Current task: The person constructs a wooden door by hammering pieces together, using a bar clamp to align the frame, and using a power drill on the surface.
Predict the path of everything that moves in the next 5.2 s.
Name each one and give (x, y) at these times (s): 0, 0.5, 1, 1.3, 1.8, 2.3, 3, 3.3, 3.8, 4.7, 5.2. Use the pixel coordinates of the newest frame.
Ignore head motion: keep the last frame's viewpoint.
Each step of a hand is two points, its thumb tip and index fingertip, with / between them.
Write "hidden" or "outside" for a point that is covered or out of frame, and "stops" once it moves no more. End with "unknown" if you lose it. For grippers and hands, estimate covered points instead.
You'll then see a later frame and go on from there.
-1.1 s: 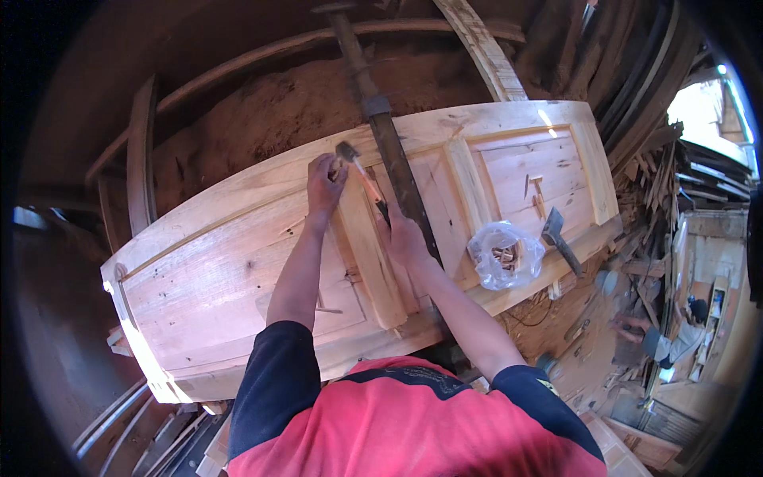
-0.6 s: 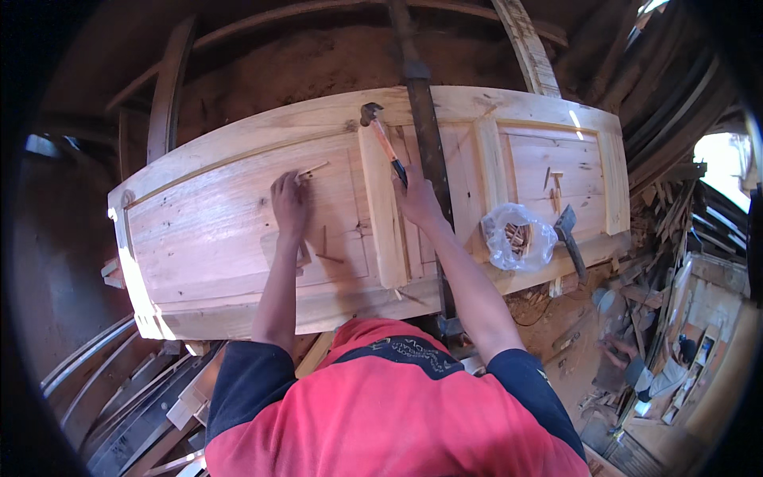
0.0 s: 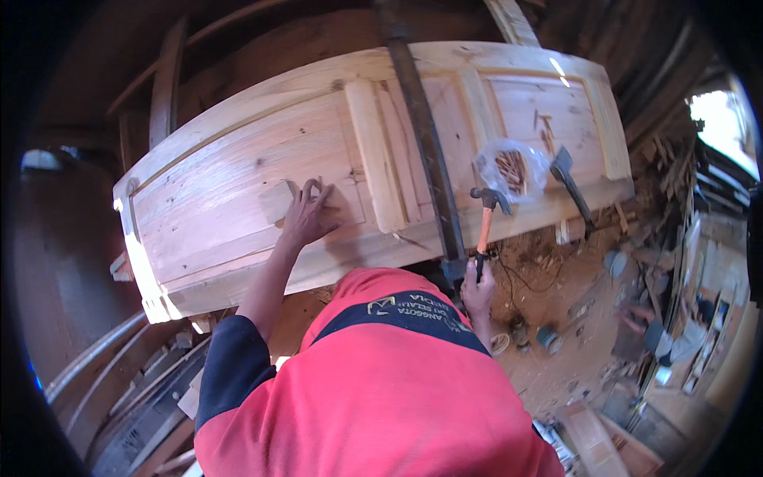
claw hammer with orange handle: (485, 224) (515, 252) (505, 242) (520, 264) (527, 260) (520, 270) (525, 279) (526, 283) (432, 271) (426, 269) (485, 121)
small bunch of wooden pegs: (544, 126) (544, 126) (544, 126) (544, 126) (544, 126) (536, 136) (532, 142) hidden hidden hidden hidden
left hand: (330, 210)/(329, 185) (333, 213)/(332, 199) (466, 132)/(470, 121) (526, 176)/(525, 179) (548, 131)/(555, 118) (535, 139)/(536, 134) (532, 141)/(535, 135) (530, 137)/(535, 138) (362, 133)/(365, 132) (346, 189)/(341, 172) (352, 191)/(343, 168)
right hand: (471, 263)/(469, 266) (498, 277)/(495, 284) (502, 273)/(502, 271) (511, 287)/(509, 287) (517, 278)/(512, 281) (508, 288)/(502, 292) (511, 298)/(502, 304) (509, 304)/(503, 307) (443, 305)/(450, 292) (429, 298)/(436, 293) (477, 166)/(480, 166)

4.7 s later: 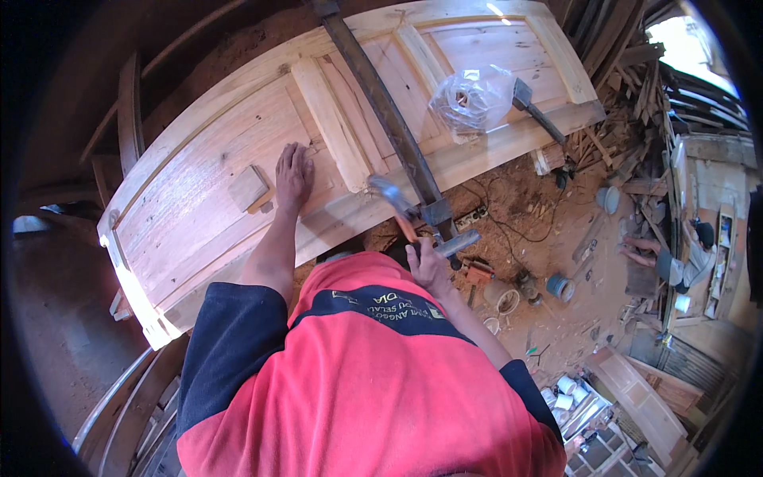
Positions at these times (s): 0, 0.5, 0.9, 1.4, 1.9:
claw hammer with orange handle: (402, 218) (422, 61) outside outside outside
right hand: (411, 247)/(419, 243) (426, 103)/(430, 104) (433, 10)/(441, 12) outside (440, 11)/(442, 18)

